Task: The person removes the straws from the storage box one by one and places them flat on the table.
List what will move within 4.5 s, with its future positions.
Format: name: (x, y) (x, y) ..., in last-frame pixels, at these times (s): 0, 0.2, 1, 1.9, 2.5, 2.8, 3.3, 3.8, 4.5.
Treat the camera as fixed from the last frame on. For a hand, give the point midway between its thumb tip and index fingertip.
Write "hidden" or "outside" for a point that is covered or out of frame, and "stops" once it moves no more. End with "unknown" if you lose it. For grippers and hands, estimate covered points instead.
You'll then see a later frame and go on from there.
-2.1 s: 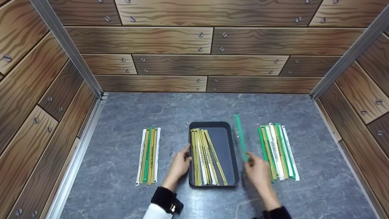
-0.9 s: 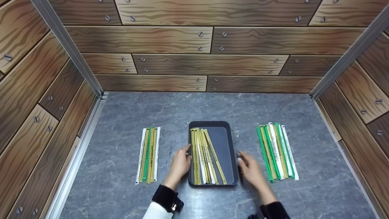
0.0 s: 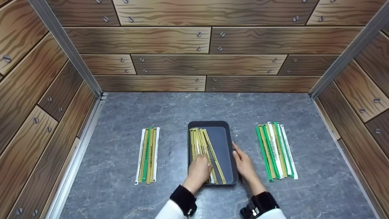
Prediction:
yellow wrapped straw: (201, 149) (201, 149) (203, 150) (191, 148) (171, 151) (147, 153) (145, 156) stops
left hand: (215, 163) (215, 164) (209, 165) (196, 155) (175, 158) (154, 160) (151, 159) (198, 161) (205, 161)

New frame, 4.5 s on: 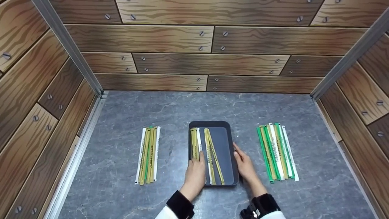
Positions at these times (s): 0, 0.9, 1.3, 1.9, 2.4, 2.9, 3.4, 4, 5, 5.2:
yellow wrapped straw: (197, 152) (201, 147) (203, 149) (172, 138) (142, 149) (137, 153) stops
left hand: (206, 162) (205, 163) (205, 160) (177, 151) (147, 157) (142, 161) (181, 154) (209, 168) stops

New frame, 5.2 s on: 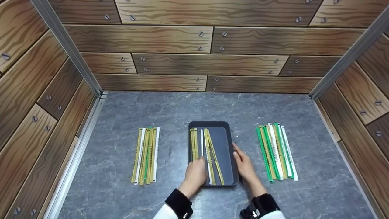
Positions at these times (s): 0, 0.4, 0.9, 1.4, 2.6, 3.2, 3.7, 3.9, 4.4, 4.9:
white wrapped straw: (202, 151) (197, 152) (162, 149) (134, 151) (133, 155) stops
white wrapped straw: (207, 158) (207, 158) (207, 158) (207, 158) (207, 158) (207, 157) (207, 154) (204, 152) (202, 151) (201, 147)
left hand: (208, 168) (201, 161) (166, 158) (139, 161) (170, 158) (214, 168) (213, 171) (211, 172) (210, 171) (208, 168)

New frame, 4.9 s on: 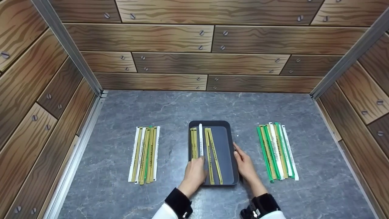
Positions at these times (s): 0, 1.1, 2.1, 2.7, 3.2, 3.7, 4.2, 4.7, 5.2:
white wrapped straw: (201, 146) (165, 137) (139, 150) (137, 154) stops
yellow wrapped straw: (209, 156) (209, 156) (209, 156) (209, 156) (209, 156) (209, 152) (208, 150) (201, 146) (166, 140)
left hand: (208, 168) (170, 154) (145, 163) (196, 160) (216, 171) (216, 169) (212, 169) (203, 164) (172, 159)
right hand: (238, 149) (238, 149) (238, 149) (238, 149) (238, 148) (238, 150) (239, 157) stops

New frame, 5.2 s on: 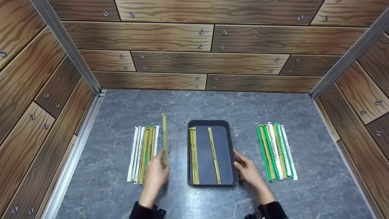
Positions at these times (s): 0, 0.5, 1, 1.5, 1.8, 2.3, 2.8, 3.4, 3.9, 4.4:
yellow wrapped straw: (165, 140) (145, 146) (139, 154) stops
yellow wrapped straw: (214, 156) (214, 156) (214, 156) (214, 156) (214, 156) (213, 154) (208, 152) (208, 151) (198, 142) (164, 139)
left hand: (171, 159) (150, 164) (143, 166) (188, 160) (215, 166) (221, 172) (210, 169) (209, 165) (201, 161) (169, 160)

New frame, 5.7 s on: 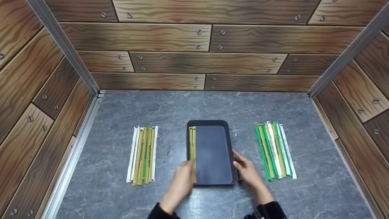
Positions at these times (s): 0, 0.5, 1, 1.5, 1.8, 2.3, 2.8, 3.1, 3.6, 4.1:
yellow wrapped straw: (191, 153) (192, 151) (194, 150) (194, 151) (194, 151) (197, 149) (193, 141) (174, 137) (143, 145) (138, 151)
left hand: (200, 165) (212, 167) (209, 167) (205, 169) (205, 171) (206, 168) (195, 160) (178, 156) (149, 162) (143, 163)

